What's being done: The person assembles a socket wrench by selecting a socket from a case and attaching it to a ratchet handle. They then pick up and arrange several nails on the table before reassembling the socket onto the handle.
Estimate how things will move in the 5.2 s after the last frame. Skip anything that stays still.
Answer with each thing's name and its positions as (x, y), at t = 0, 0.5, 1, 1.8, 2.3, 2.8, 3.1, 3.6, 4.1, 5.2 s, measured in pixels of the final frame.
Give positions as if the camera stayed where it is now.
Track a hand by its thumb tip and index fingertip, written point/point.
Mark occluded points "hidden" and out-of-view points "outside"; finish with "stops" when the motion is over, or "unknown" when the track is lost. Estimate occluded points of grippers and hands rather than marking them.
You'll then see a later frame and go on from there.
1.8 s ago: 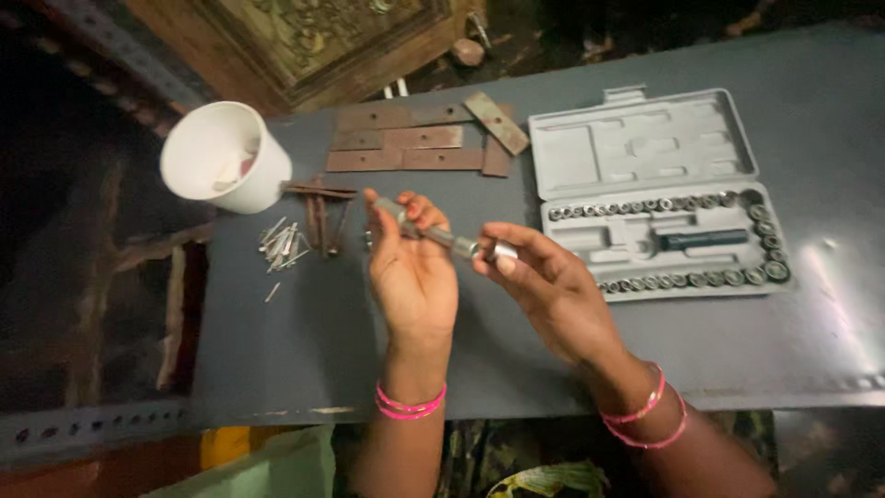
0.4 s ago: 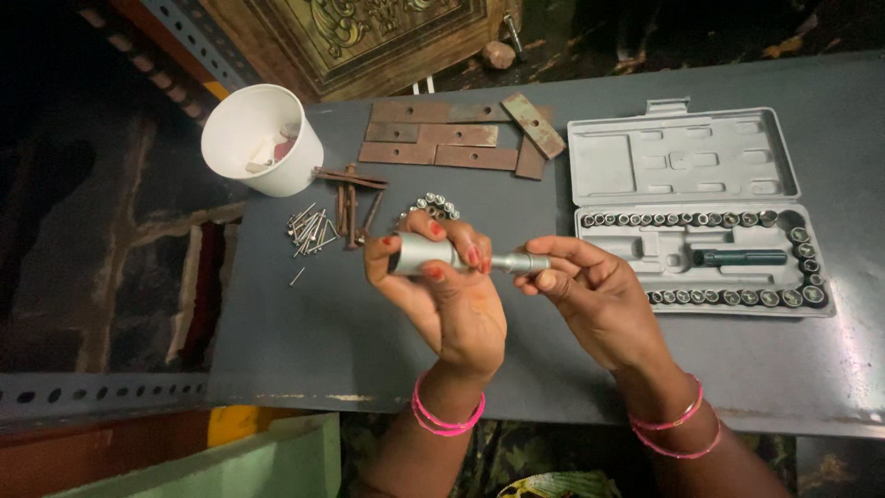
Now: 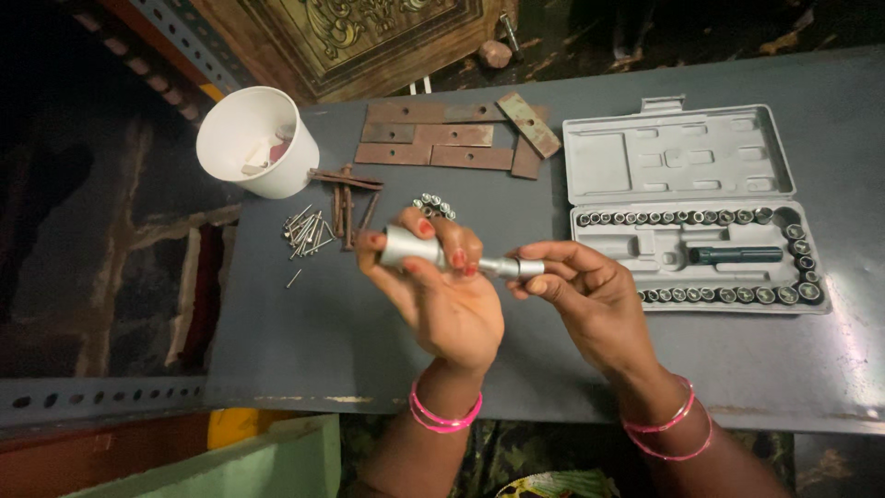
deep silver socket with extension bar: (442, 255) (438, 256) (434, 248) (446, 233) (445, 250) (452, 257) (449, 255) (459, 239) (471, 234) (497, 239)
wide short chrome socket: (531, 268) (521, 274) (523, 268) (528, 269) (513, 274) (513, 274) (509, 274) (615, 238) (833, 203) (781, 212)
left hand: (408, 261)/(389, 236) (380, 261)/(380, 238) (373, 248)/(384, 229) (385, 210)/(401, 203) (396, 254)/(415, 238) (410, 272)/(428, 254) (408, 270)/(422, 252) (393, 228)/(416, 218) (411, 217)/(433, 208) (421, 216)/(468, 185)
right hand: (534, 280)/(524, 252) (523, 288)/(520, 258) (526, 287)/(533, 252) (519, 286)/(524, 247) (510, 293)/(521, 239) (509, 294)/(520, 239) (503, 294)/(514, 241) (596, 262)/(597, 216) (826, 210)/(849, 191) (789, 219)/(804, 201)

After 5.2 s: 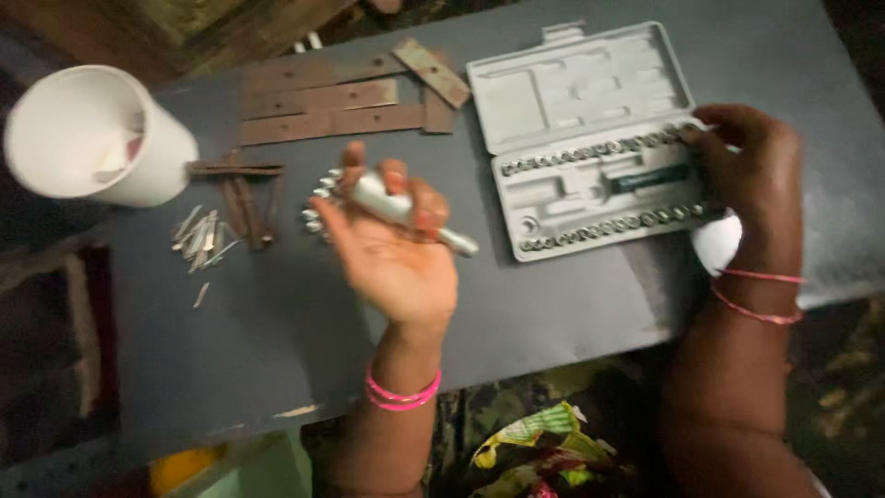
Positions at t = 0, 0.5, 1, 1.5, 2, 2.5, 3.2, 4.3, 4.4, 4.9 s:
deep silver socket with extension bar: (411, 214) (453, 249) (466, 257) (469, 277) (478, 278) (484, 275) (418, 273) (436, 267) (439, 269) (450, 261)
stepped chrome socket: hidden hidden (712, 193) (720, 193) (511, 288) hidden hidden (437, 275) (440, 277) (446, 260)
left hand: (316, 204)/(363, 157) (386, 242)/(474, 236) (398, 275)/(480, 211) (400, 310)/(497, 212) (431, 328)/(501, 204) (478, 313)/(505, 195) (434, 367)/(455, 231) (363, 297)/(422, 182) (373, 300)/(427, 181) (395, 288)/(433, 170)
right hand: (693, 135)/(705, 115) (715, 183)/(716, 163) (712, 194)/(720, 184) (737, 178)/(740, 172) (531, 303)/(536, 287) (518, 302)/(494, 276) (482, 365)/(446, 272) (492, 325)/(460, 285) (491, 306)/(460, 273) (473, 315)/(454, 258)

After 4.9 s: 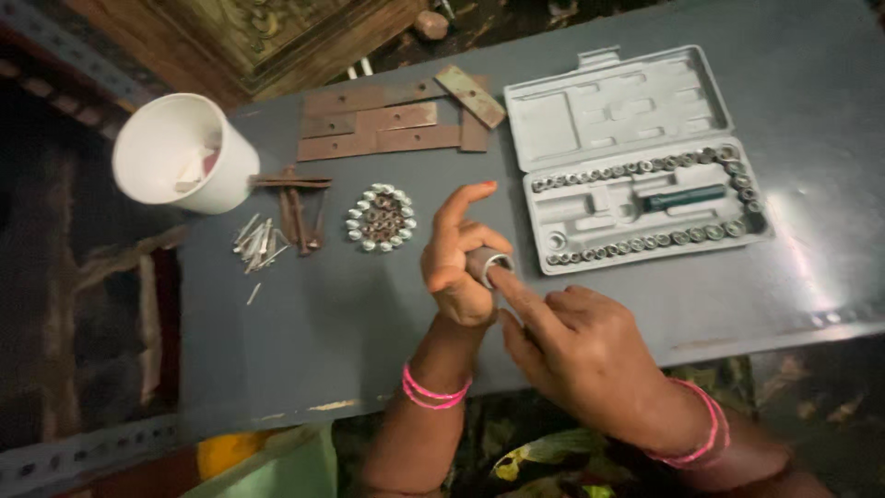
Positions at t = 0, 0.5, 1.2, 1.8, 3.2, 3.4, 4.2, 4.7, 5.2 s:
deep silver socket with extension bar: (488, 267) (484, 253) (490, 260) (498, 256) (513, 260) (517, 255) (512, 273) (498, 274) (501, 274)
stepped chrome socket: (482, 266) (485, 255) (489, 262) (499, 258) hidden hidden (512, 274) (498, 275) (502, 275)
medium chrome socket: (733, 228) (733, 228) (755, 231) (606, 254) (521, 261) (521, 252) (749, 203) (760, 218) (729, 228)
left hand: (438, 288)/(476, 183) (415, 260)/(469, 174) (428, 262)/(474, 189) (430, 263)/(495, 177) (477, 239)/(539, 239) (452, 224)/(539, 239) (446, 279)/(529, 238) (425, 281)/(507, 239) (425, 280)/(511, 236)
right hand: (508, 319)/(492, 263) (824, 166)/(826, 157) (759, 239)/(763, 225) (624, 261)/(635, 244) (518, 279)/(537, 253) (522, 279)/(539, 223) (745, 204)/(764, 181) (763, 227)/(770, 205) (803, 200)/(806, 191)

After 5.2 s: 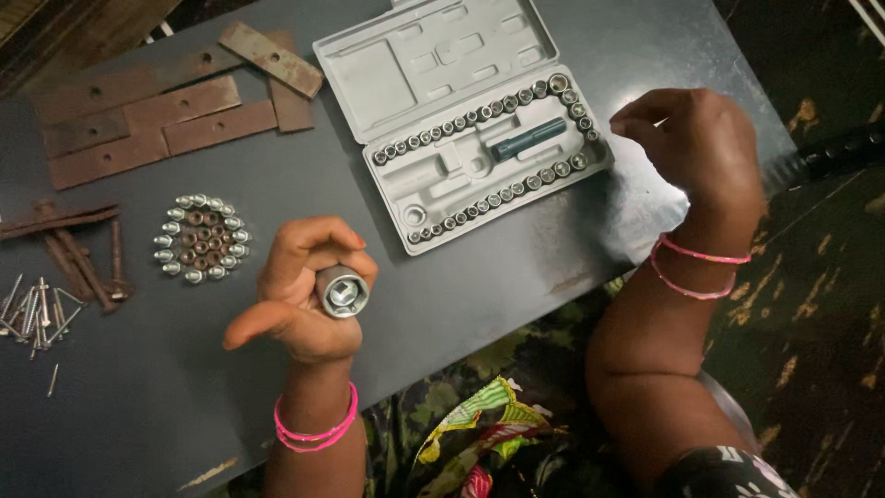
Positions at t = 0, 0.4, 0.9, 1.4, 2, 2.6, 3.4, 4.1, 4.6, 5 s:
deep silver socket with extension bar: (343, 292) (342, 290) (350, 287) (358, 296) (355, 296) (348, 297) (332, 284) (274, 249) (268, 243) (300, 210)
stepped chrome socket: (344, 293) (345, 292) (345, 291) hidden hidden hidden hidden hidden (362, 241) (427, 139)
small narrow chrome socket: (592, 136) (592, 135) (539, 129) (330, 333) (333, 328) (318, 339) (309, 318) (346, 281) (365, 263) (415, 191)
left hand: (234, 341)/(349, 239) (232, 341)/(345, 237) (255, 347)/(354, 232) (316, 350)/(366, 233) (303, 369)/(365, 228) (249, 364)/(359, 235) (258, 343)/(330, 221) (356, 218)/(335, 179) (337, 208)/(319, 169) (321, 201)/(324, 179)
right hand: (621, 127)/(622, 117) (602, 137)/(606, 120) (567, 133)/(583, 103) (397, 312)/(387, 276) (385, 309)/(388, 288) (412, 306)/(375, 303) (396, 302)/(351, 293) (376, 217)/(338, 227) (374, 210)/(337, 213) (444, 133)/(413, 112)

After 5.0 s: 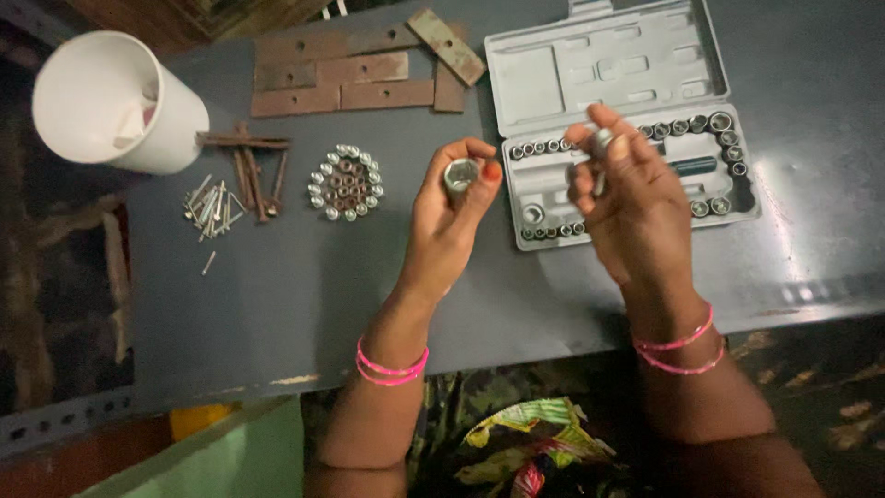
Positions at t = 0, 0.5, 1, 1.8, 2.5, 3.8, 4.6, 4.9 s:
deep silver socket with extension bar: (460, 177) (480, 200) (490, 196) (498, 194) (510, 192) stops
stepped chrome socket: (600, 141) (618, 147) (614, 155) (570, 175) (509, 160) (502, 154) (477, 148) (476, 145)
small narrow chrome socket: (599, 181) (614, 183) (596, 190) (570, 200) (868, 119) (646, 152) hidden hidden
left hand: (488, 173)/(491, 155) (485, 175)/(477, 141) (506, 174)/(482, 153) (548, 200)/(555, 155) (500, 169)/(510, 136) (511, 164)/(494, 132) (468, 154)/(475, 130) (469, 153)/(473, 133)
right hand: (622, 139)/(594, 113) (650, 133)/(609, 121) (644, 136)/(601, 143) (617, 133)/(546, 132) (816, 129)/(864, 73) (652, 154)/(651, 135) (606, 218)/(598, 203) (646, 216)/(630, 196)

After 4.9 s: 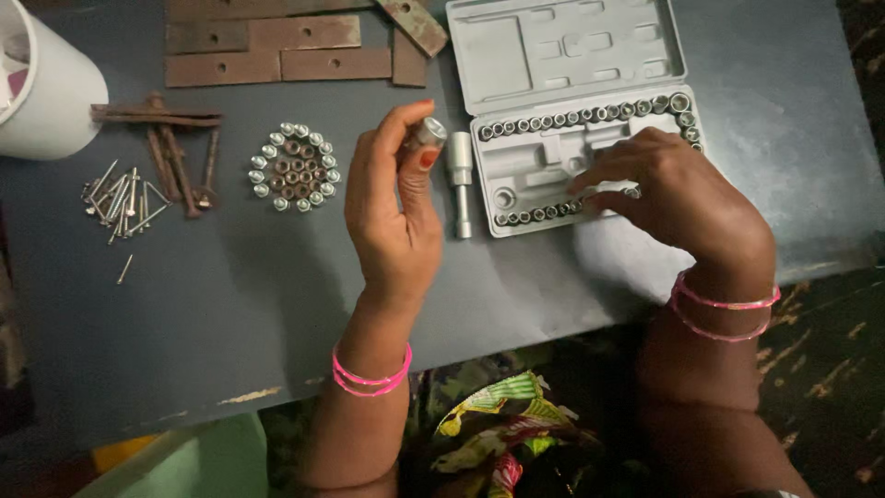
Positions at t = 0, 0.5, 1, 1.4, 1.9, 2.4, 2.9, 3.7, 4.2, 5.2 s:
stepped chrome socket: (429, 133) (434, 136) (442, 139) (464, 148) (497, 184) (500, 189) (501, 187) (477, 160) (488, 165) (491, 170)
small chrome socket: (585, 203) (585, 203) (610, 201) (585, 208) (558, 195) (509, 189) (506, 192) (613, 129) (630, 137) (579, 211)
left hand: (421, 143)/(424, 117) (444, 149)/(425, 118) (457, 153)/(429, 114) (466, 158)/(437, 111) (489, 189)/(499, 156) (482, 188)/(510, 166) (481, 188)/(507, 165) (471, 168)/(477, 138) (487, 174)/(486, 140) (496, 184)/(493, 144)
right hand: (591, 203)/(577, 182) (614, 202)/(602, 182) (618, 199)/(614, 178) (591, 210)/(587, 193) (578, 211)/(592, 177) (526, 211)/(541, 175) (524, 209)/(542, 175) (650, 134)/(656, 97) (666, 134)/(659, 112) (592, 219)/(593, 195)

